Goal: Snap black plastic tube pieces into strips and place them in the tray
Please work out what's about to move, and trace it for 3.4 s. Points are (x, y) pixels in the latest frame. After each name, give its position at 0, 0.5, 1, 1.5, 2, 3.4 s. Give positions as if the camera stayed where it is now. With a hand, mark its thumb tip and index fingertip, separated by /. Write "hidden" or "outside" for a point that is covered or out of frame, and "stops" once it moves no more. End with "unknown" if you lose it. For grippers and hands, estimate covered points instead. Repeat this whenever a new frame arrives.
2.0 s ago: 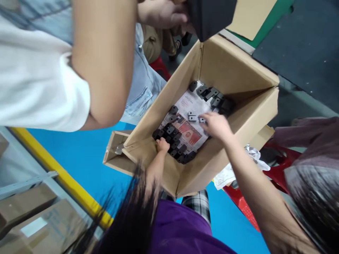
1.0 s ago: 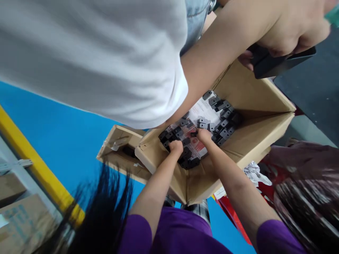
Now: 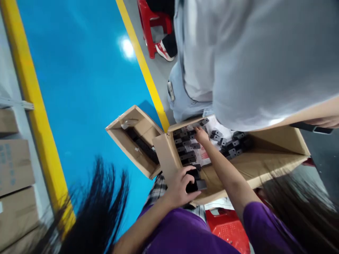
bunch of black plastic tube pieces: (194, 183) (182, 181) (182, 179) (181, 173) (205, 174) (231, 243)
black plastic tube pieces: hidden hidden (186, 149) (192, 154) outside outside
left hand: (198, 189)/(192, 183) (186, 187)/(181, 175) (185, 186)/(181, 173) (186, 178)/(180, 164) (215, 191)/(210, 165) outside/(240, 206)
right hand: (194, 134)/(194, 130) (190, 145)/(190, 142) unknown

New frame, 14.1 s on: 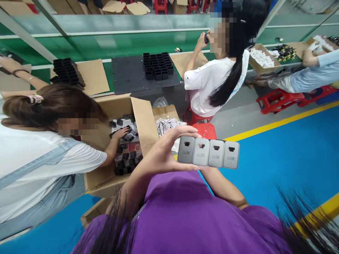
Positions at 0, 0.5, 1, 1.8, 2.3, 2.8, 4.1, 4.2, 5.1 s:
bunch of black plastic tube pieces: (208, 152) (207, 151) (183, 136) (170, 148) (164, 150) hidden (153, 132) (152, 132) (142, 132)
left hand: (200, 173)/(199, 136) (199, 172)/(200, 138) (164, 160)/(163, 119) (153, 130)/(179, 138) unknown

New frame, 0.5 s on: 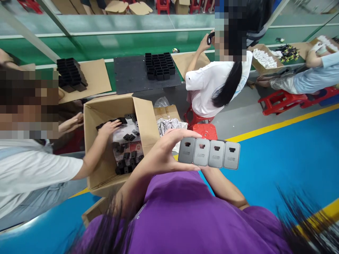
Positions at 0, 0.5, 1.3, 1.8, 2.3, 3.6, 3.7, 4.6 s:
bunch of black plastic tube pieces: (209, 153) (184, 137) (171, 149) (165, 151) hidden (154, 133) (154, 133) (143, 133)
left hand: (200, 174)/(201, 139) (165, 161)/(164, 120) (154, 130)/(180, 139) unknown

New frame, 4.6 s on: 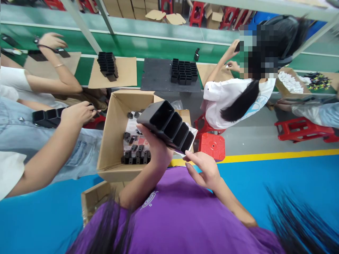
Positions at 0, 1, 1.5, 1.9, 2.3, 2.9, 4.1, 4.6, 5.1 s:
bunch of black plastic tube pieces: (167, 128) (175, 131) (178, 135) (179, 136) (178, 142) (177, 144) (185, 144) (186, 142) (187, 142)
left hand: (134, 120)/(157, 106) (147, 118)/(176, 117) (152, 121)/(181, 123) (154, 121)/(179, 120) (161, 121)/(185, 122) (172, 123)/(189, 125) (164, 119)/(190, 127) (166, 118)/(191, 126) (166, 121)/(187, 128)
right hand: (189, 164)/(188, 150) (191, 153)/(193, 136) (195, 150)/(193, 132) (197, 149)/(195, 131) (199, 153)/(192, 141) (201, 153)/(201, 145) (201, 154)/(202, 143) (204, 151)/(201, 143) (206, 152)/(202, 144)

